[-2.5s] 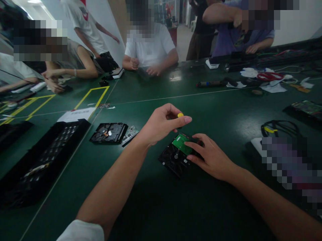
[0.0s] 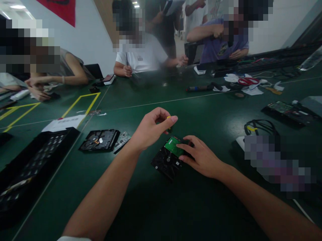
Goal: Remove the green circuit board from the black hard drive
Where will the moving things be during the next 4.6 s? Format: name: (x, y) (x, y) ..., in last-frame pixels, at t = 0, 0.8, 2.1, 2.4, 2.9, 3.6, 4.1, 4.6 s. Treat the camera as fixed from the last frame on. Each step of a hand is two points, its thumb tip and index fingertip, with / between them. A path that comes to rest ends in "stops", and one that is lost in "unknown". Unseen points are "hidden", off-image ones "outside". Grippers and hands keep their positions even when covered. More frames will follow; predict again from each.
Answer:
left hand: (178, 118)/(172, 120) (171, 113)/(174, 115) (175, 117)/(170, 116) (171, 113)/(174, 118) (176, 118)/(172, 118) (169, 112)/(176, 112) (176, 116)/(170, 117) (172, 114)/(177, 113)

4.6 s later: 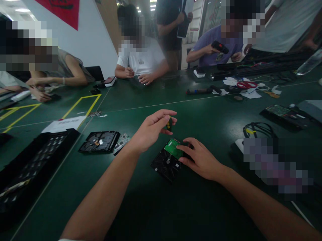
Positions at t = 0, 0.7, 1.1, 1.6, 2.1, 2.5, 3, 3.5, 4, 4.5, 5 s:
left hand: (172, 117)/(177, 115) (172, 115)/(175, 119) (174, 116)/(170, 119) (174, 118)/(174, 120) (169, 114)/(175, 118) (176, 118)/(170, 120) (175, 119)/(173, 120) (172, 115)/(176, 118) (173, 118)/(175, 117) stops

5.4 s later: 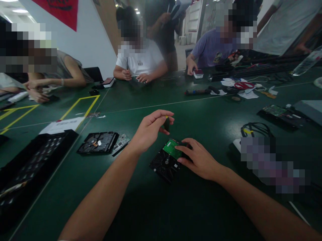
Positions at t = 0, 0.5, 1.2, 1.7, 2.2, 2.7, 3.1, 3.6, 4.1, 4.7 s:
left hand: (167, 116)/(173, 115) (172, 119)/(172, 118) (175, 121)/(170, 121) (171, 118)/(173, 117) (168, 115)/(173, 115) (171, 118)/(170, 118) (173, 120)/(171, 119) (171, 117)/(175, 117) (172, 117)/(169, 120) (177, 123)/(168, 122)

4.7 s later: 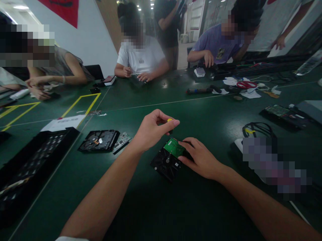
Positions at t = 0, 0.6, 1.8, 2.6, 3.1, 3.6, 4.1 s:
left hand: (179, 121)/(170, 121) (169, 114)/(173, 115) (177, 119)/(173, 119) (169, 116)/(177, 114) (175, 118)/(177, 117) (173, 117)/(176, 112) (175, 119)/(173, 116)

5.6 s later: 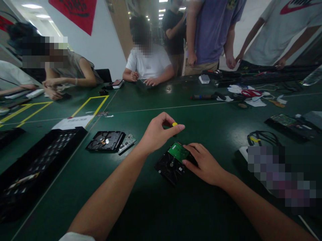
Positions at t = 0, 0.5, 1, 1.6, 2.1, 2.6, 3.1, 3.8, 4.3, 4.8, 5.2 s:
left hand: (184, 125)/(175, 125) (179, 120)/(184, 119) (185, 126)/(177, 124) (179, 120)/(183, 120) (182, 123)/(180, 122) (177, 120)/(183, 116) (182, 124)/(181, 121) (183, 126)/(181, 122) (180, 123)/(184, 120) (181, 123)/(182, 121) (181, 123)/(185, 119)

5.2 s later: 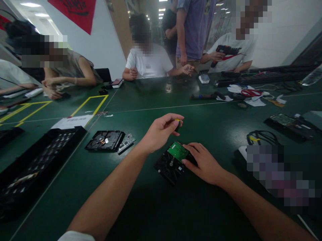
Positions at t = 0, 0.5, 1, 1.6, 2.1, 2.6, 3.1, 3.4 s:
left hand: (180, 123)/(185, 119) (179, 122)/(179, 118) (183, 126)/(180, 121) (179, 120)/(183, 117) (183, 125)/(177, 122) (180, 122)/(182, 119) (177, 121)/(183, 117) (183, 125)/(180, 122)

